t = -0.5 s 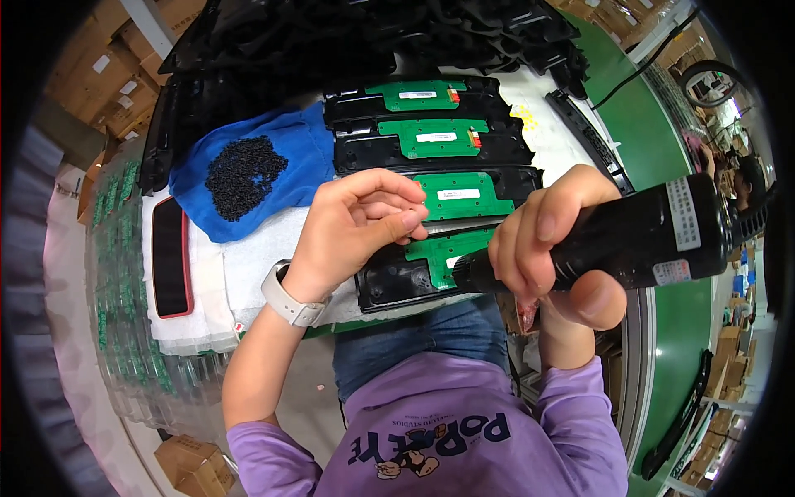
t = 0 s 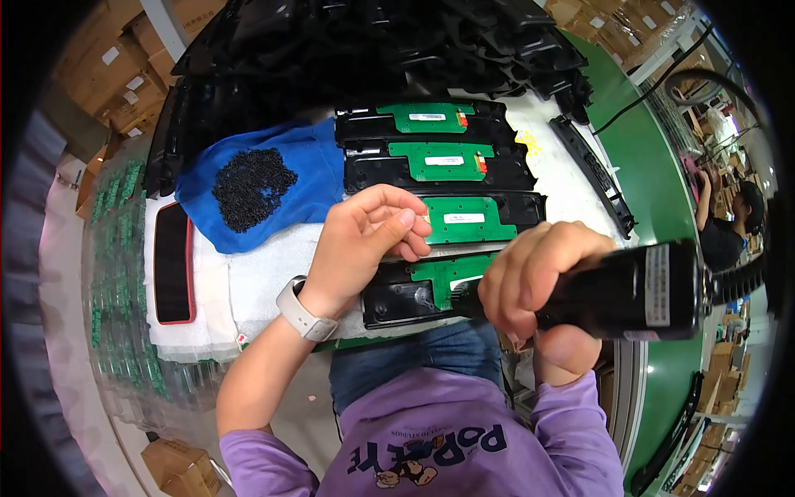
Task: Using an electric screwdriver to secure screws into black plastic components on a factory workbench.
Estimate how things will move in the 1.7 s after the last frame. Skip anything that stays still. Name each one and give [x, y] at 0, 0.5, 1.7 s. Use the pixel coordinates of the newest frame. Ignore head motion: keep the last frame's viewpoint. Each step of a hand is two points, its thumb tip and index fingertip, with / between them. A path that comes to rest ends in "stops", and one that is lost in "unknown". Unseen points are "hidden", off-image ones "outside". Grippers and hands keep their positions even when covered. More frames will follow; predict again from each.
black electric screwdriver: [586, 294] [597, 214] [617, 227]
left hand: [415, 213]/[423, 211] [418, 232]/[428, 228] [429, 248]/[427, 214]
right hand: [547, 357]/[540, 298] [686, 211]/[651, 163] [678, 216]/[638, 178]

